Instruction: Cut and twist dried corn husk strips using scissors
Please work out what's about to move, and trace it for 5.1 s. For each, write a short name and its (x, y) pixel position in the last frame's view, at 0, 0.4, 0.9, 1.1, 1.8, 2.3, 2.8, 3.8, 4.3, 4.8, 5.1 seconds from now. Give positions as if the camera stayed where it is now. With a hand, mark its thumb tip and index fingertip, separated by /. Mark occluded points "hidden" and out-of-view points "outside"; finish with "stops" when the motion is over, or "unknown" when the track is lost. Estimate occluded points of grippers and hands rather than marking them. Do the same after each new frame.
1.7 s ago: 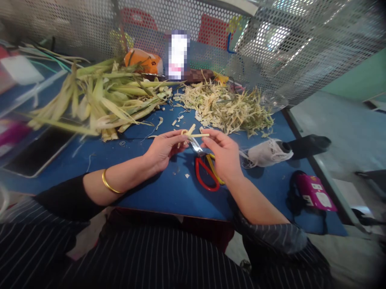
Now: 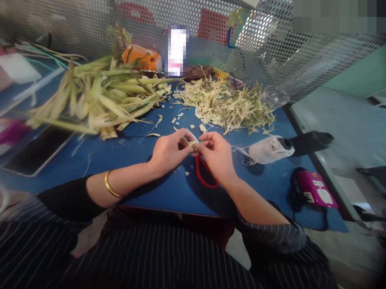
small woven cross of husk strips: (194, 144) (193, 144) (195, 143) (195, 147) (198, 155) (197, 155) (193, 150) (189, 140) (188, 135) (190, 137) (193, 139)
left hand: (193, 147)/(193, 143) (192, 146)/(192, 142) (195, 144)/(194, 140) (197, 145)/(194, 142) (198, 159)/(201, 157) (202, 162)/(195, 167) (200, 151)/(194, 158) (194, 136)/(191, 141) (195, 141)/(193, 140) (194, 142)/(193, 137) (194, 145)/(197, 139)
right hand: (194, 142)/(201, 139) (194, 145)/(199, 138) (195, 145)/(198, 137) (198, 142)/(196, 138) (199, 140)/(200, 145) (196, 141)/(196, 146) (198, 141)/(199, 146) (198, 142)/(198, 147) (193, 152)/(183, 148) (187, 159)/(180, 158) (204, 137)/(201, 137)

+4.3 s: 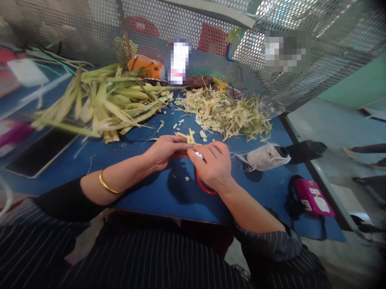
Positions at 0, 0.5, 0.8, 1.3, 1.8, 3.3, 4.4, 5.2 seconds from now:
small woven cross of husk strips: (190, 140) (191, 143) (194, 145) (193, 151) (193, 157) (194, 157) (195, 141) (194, 143)
left hand: (196, 147)/(194, 146) (195, 147)/(194, 143) (195, 151)/(198, 145) (201, 149)/(201, 152) (202, 160)/(199, 165) (201, 158)/(196, 164) (197, 142)/(197, 143) (195, 147)/(193, 140)
right hand: (194, 157)/(185, 153) (189, 164)/(181, 163) (205, 143)/(202, 143) (200, 144)/(201, 147) (202, 145)/(202, 148) (206, 142)/(207, 146) (207, 147)/(208, 151) (188, 158)/(194, 170)

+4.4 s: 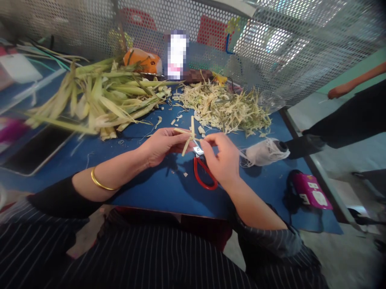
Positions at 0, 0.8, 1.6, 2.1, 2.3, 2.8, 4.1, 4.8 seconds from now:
small woven cross of husk strips: (192, 136) (191, 139) (191, 147) (191, 155) (192, 161) (192, 156) (188, 139) (187, 140)
left hand: (194, 138)/(194, 138) (192, 142)/(191, 136) (199, 148)/(199, 146) (199, 159)/(198, 162) (200, 160)/(194, 168) (200, 147)/(198, 158) (195, 143)/(194, 138) (193, 140)/(193, 139)
right hand: (205, 142)/(206, 147) (186, 154)/(191, 166) (199, 139)/(198, 144) (193, 147)/(191, 149) (191, 147)/(193, 150) (200, 138)/(196, 143) (183, 153)/(185, 164) (190, 148)/(190, 152)

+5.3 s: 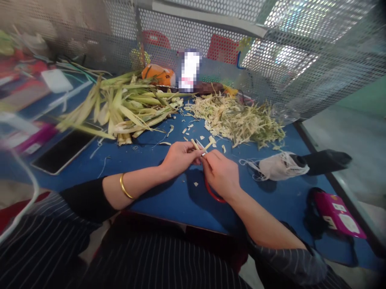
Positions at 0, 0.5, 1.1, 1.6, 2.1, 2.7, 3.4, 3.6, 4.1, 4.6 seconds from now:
small woven cross of husk strips: (201, 150) (190, 152) stops
broad corn husk leaf: hidden (156, 114) (127, 46) (200, 112) (192, 121) (196, 129) (194, 127) (201, 122) (208, 119) (185, 111)
narrow corn husk strip: hidden hidden (146, 39) (205, 121) (225, 127) (230, 131) (230, 132) (226, 128) (225, 128) (231, 137)
left hand: (204, 151)/(205, 152) (152, 121)/(167, 110) (145, 66)/(151, 74) (207, 127)/(204, 129) (208, 134)/(206, 132) (210, 149)/(209, 148) (212, 144)/(210, 139) (212, 142)/(209, 134) (211, 138)/(204, 135) (200, 120)/(195, 121)
right hand: (203, 158)/(202, 162) (202, 160)/(208, 165) (206, 154)/(205, 153) (199, 140)/(202, 143) (213, 135)/(215, 140) (219, 135)/(220, 134) (219, 133)/(221, 141) (217, 135)/(218, 140) (212, 140)/(214, 142) (237, 129)/(233, 135)

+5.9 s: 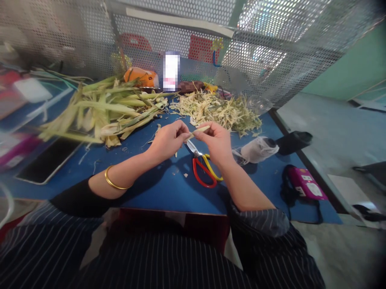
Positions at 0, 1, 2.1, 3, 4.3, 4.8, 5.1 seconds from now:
red and yellow handled scissors: (200, 157) (200, 157) (210, 145) (217, 140) (226, 121) (220, 119) (224, 118)
narrow corn husk strip: (193, 133) (193, 134) (181, 119) (183, 124) (191, 128) (195, 140) (196, 140)
left hand: (190, 135)/(189, 136) (196, 139)/(190, 143) (183, 121)/(182, 124) (185, 126)/(182, 130) (186, 130)/(180, 126) (192, 141)/(191, 142) (188, 147)/(192, 148)
right hand: (195, 132)/(198, 130) (202, 126)/(203, 129) (209, 158)/(207, 144) (212, 148)/(213, 143) (211, 128)/(217, 121) (206, 131)/(214, 119) (209, 128)/(216, 120)

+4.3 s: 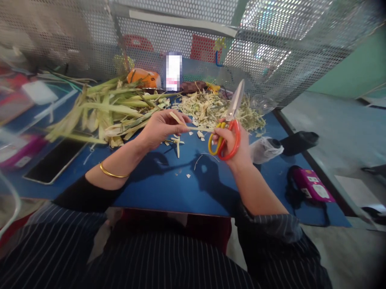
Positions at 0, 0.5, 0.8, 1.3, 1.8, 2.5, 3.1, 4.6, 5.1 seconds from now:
red and yellow handled scissors: (229, 122) (224, 120) (228, 119) (226, 122) (209, 139) (212, 139) (206, 144) (210, 145) (212, 137)
narrow corn husk strip: (194, 128) (197, 141) (199, 141) (199, 136) (164, 109) (181, 120) (197, 140) (190, 129) (176, 110)
left hand: (188, 131)/(183, 127) (195, 141)/(194, 143) (191, 148)/(195, 149) (193, 136)/(190, 142) (168, 110)/(167, 116) (182, 122)/(182, 125) (198, 141)/(197, 144) (191, 133)/(189, 137) (175, 116)/(174, 120)
right hand: (214, 128)/(220, 122) (209, 132)/(217, 120) (211, 129)/(219, 120) (211, 129)/(219, 123) (201, 147)/(202, 136) (208, 142)/(215, 140) (202, 134)/(201, 137) (218, 152)/(216, 142) (207, 149)/(207, 134)

